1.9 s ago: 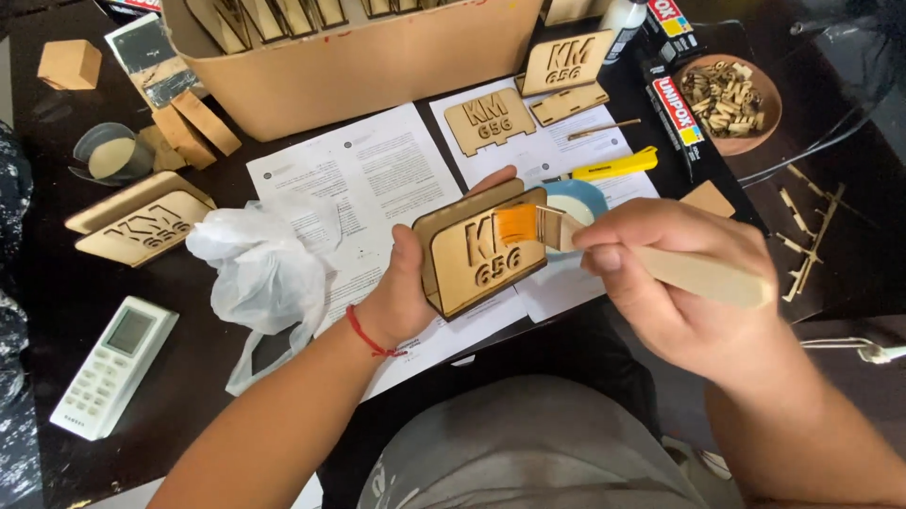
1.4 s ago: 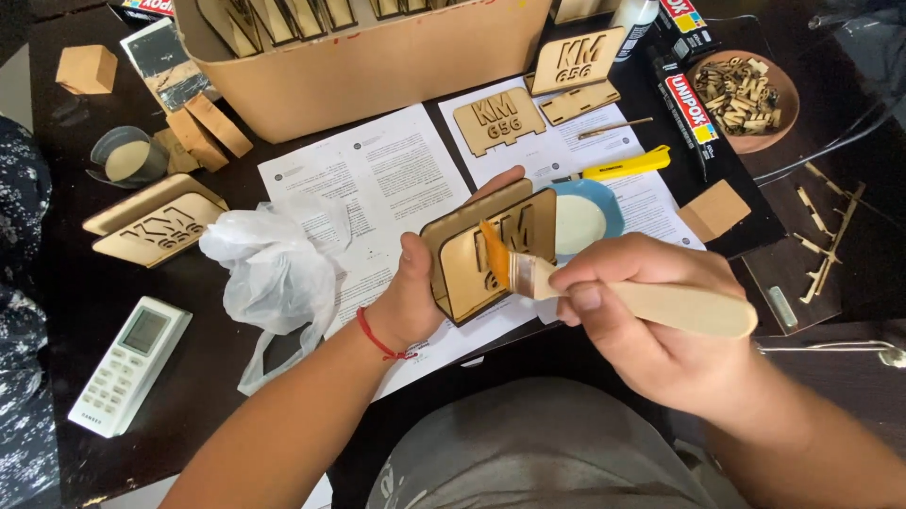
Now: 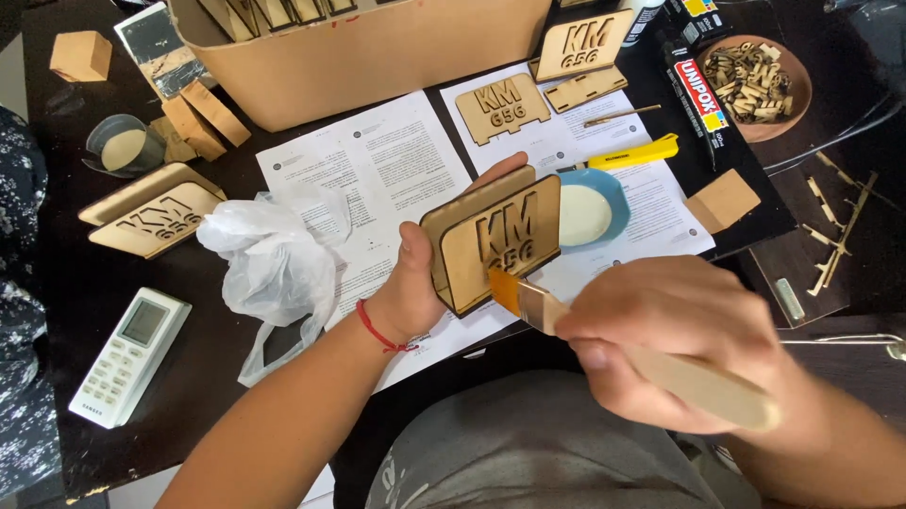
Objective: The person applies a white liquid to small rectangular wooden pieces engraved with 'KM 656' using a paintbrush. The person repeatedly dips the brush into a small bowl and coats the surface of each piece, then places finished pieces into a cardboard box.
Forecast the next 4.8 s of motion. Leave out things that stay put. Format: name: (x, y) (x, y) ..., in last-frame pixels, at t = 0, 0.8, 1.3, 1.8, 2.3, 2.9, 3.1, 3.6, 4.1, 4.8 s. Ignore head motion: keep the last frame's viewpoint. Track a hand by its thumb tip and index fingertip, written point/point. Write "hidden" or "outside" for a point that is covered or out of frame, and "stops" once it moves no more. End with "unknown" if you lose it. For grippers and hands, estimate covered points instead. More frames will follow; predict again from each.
flat paintbrush with orange bristles: (623, 352) (625, 300) (618, 268) (643, 294) (675, 257) (572, 363) (673, 315) (623, 308) (640, 292) (678, 313)
left hand: (405, 225)/(523, 162) (400, 222)/(525, 164) (385, 212)/(516, 160) (383, 207)/(515, 163) (393, 212)/(522, 169) (386, 216)/(515, 159) (377, 206)/(515, 167) (378, 206)/(514, 161) (384, 215)/(519, 163) (382, 218)/(513, 158)
right hand: (583, 341)/(570, 329) (590, 302)/(584, 287) (607, 270)/(590, 259) (617, 288)/(600, 278) (642, 252)/(638, 226) (559, 371)/(541, 358) (646, 310)/(635, 290) (590, 337)/(581, 295) (626, 309)/(607, 275) (632, 322)/(644, 284)

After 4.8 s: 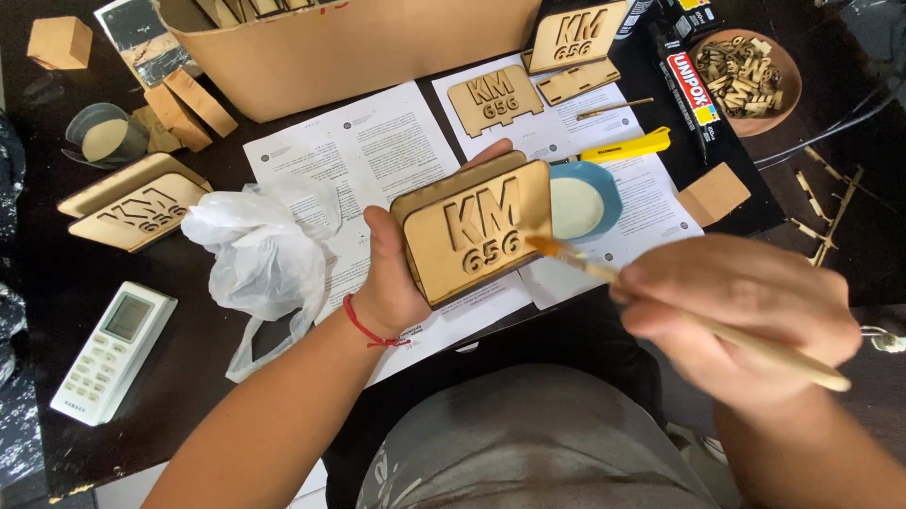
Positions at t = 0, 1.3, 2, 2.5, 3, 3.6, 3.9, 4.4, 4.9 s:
flat paintbrush with orange bristles: (672, 307) (683, 174) (722, 179) (686, 205) (534, 218) (597, 206) (609, 242) (642, 172) (588, 239)
wooden KM 656 holder: (474, 229) (478, 233) (482, 234) (468, 220) (479, 228) (460, 220) (454, 204) (460, 215) (456, 205)
left hand: (372, 211)/(506, 150) (382, 176)/(526, 174) (383, 187)/(526, 170) (360, 195)/(498, 140) (374, 194)/(512, 157) (350, 196)/(485, 134) (351, 218)/(466, 120) (361, 234)/(473, 127) (357, 233)/(455, 118)
right hand: (625, 316)/(638, 278) (633, 178)/(624, 157) (689, 174)/(686, 141) (650, 183)/(653, 182) (500, 252)/(479, 225) (569, 217)/(563, 196) (593, 230)/(578, 244) (636, 140)/(622, 145) (564, 242)/(581, 224)

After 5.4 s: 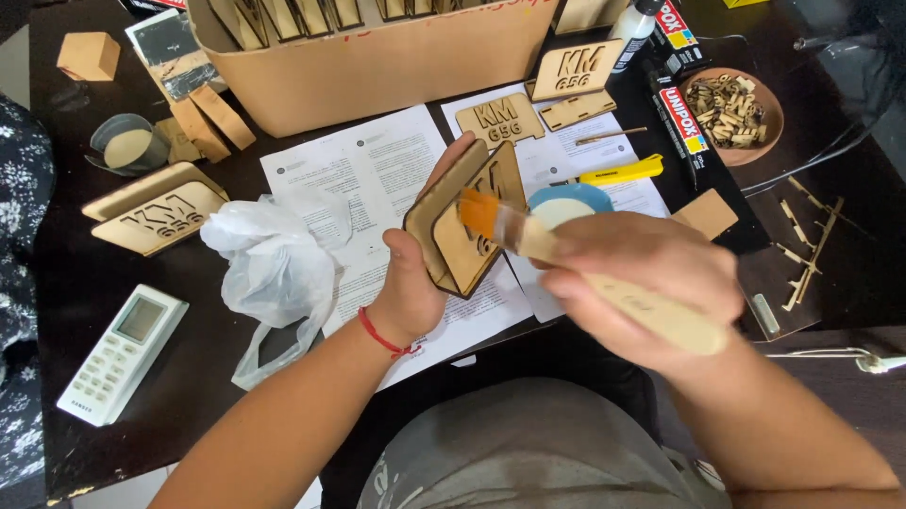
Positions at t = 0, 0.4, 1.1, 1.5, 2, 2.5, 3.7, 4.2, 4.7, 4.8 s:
flat paintbrush with orange bristles: (583, 273) (592, 312) (590, 265) (650, 240) (556, 322) (558, 305) (752, 228) (710, 207) (684, 198) (682, 201)
wooden KM 656 holder: (466, 216) (464, 215) (466, 223) (468, 226) (475, 232) (476, 235) (476, 187) (458, 166) outside outside
left hand: (389, 236)/(472, 140) (383, 229)/(468, 138) (370, 227)/(480, 145) (364, 220)/(486, 150) (378, 232)/(490, 155) (394, 239)/(500, 157) (518, 250)/(466, 132) (488, 240)/(421, 79) (418, 49)/outside (440, 57)/outside
right hand: (547, 284)/(567, 254) (560, 321)/(558, 310) (566, 274)/(566, 259) (623, 235)/(635, 224) (531, 328)/(532, 310) (538, 316)/(525, 315) (755, 221)/(770, 218) (715, 203)/(725, 198) (691, 204)/(700, 193) (689, 203)/(695, 191)

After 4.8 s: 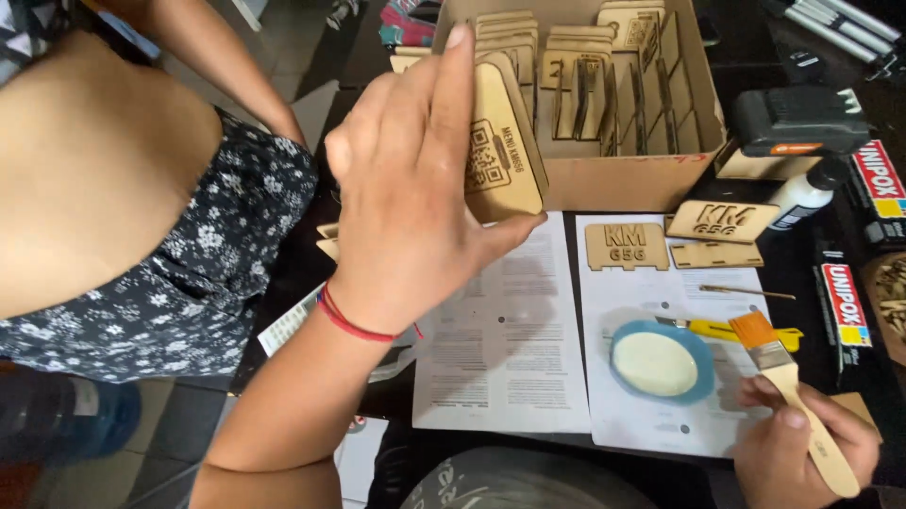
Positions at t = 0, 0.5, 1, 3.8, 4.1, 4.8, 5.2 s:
flat paintbrush with orange bristles: (793, 400) (781, 395) (782, 396) hidden hidden (811, 387) (755, 388)
wooden KM 656 holder: (493, 144) (501, 138) (515, 157) hidden hidden hidden hidden
wooden KM 656 holder: (327, 240) (327, 240) (327, 240) (327, 240) (327, 240) (366, 221) (532, 299)
left hand: (545, 228)/(451, 41) (539, 205)/(465, 45) (568, 245)/(493, 48) (431, 124)/(438, 124) (357, 175)/(370, 181) (332, 226)/(345, 223) (482, 300)/(499, 286)
right hand: (797, 407)/(817, 397) (783, 400)/(760, 381) (781, 395)/(784, 384) unknown

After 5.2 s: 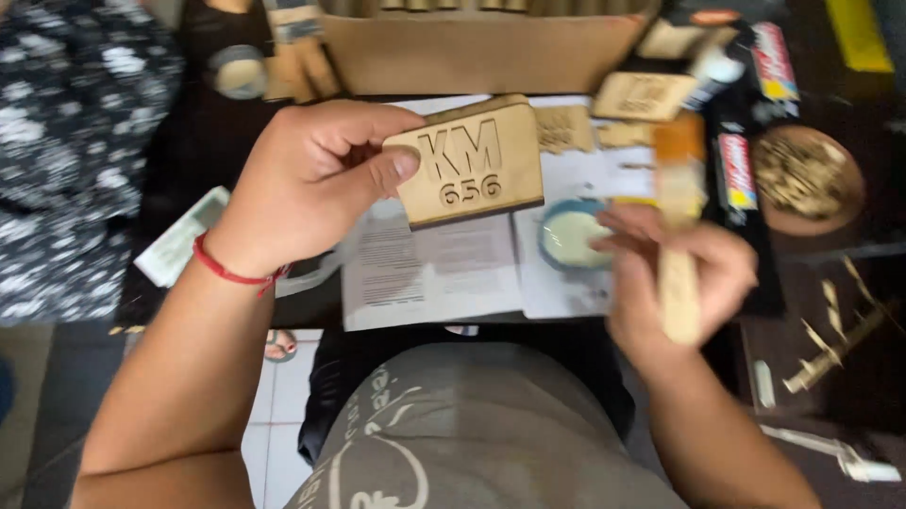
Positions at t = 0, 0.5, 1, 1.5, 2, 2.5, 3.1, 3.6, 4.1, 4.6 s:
flat paintbrush with orange bristles: (678, 226) (651, 197) (652, 200) (591, 198) (745, 178) (637, 220) (651, 213) (701, 227) (631, 237) (590, 283)
wooden KM 656 holder: (466, 161) (530, 175) (533, 180) (488, 204) (471, 158) (495, 220) (502, 221) (497, 216) (486, 232) (485, 235)
left hand: (412, 156)/(429, 141) (481, 154)/(495, 120) (457, 195)/(456, 137) (389, 202)/(503, 122) (417, 174)/(476, 88) (468, 181)/(528, 160) (479, 186)/(532, 164) (451, 151)/(534, 164) (437, 152)/(548, 190) (438, 150)/(549, 196)
right hand: (633, 251)/(686, 244) (609, 202)/(655, 207) (612, 197)/(640, 211) (558, 204)/(586, 208) (712, 187)/(694, 157) (625, 221)/(623, 219) (645, 205)/(634, 217) (723, 218)/(700, 221) (634, 229)/(628, 228) (580, 284)/(579, 271)

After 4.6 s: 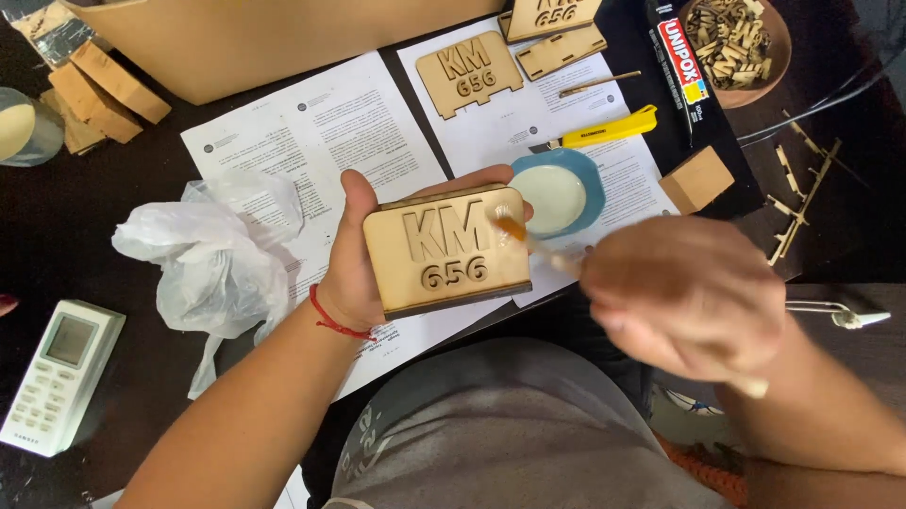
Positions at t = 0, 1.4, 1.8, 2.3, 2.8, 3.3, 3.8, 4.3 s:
flat paintbrush with orange bristles: (616, 297) (690, 249) (681, 263) (672, 277) (633, 295) (638, 308) (675, 252) (705, 224)
left hand: (347, 173)/(508, 176) (362, 180)/(519, 205) (360, 182)/(517, 207) (364, 183)/(519, 206) (357, 180)/(512, 191) (360, 177)/(511, 192) (365, 179)/(513, 196) (368, 187)/(511, 184)
right hand: (602, 299)/(598, 285) (663, 263)/(641, 251) (655, 274)/(636, 261) (649, 298)/(622, 286) (622, 306)/(599, 292) (625, 305)/(603, 311) (655, 259)/(629, 262) (683, 234)/(647, 217)

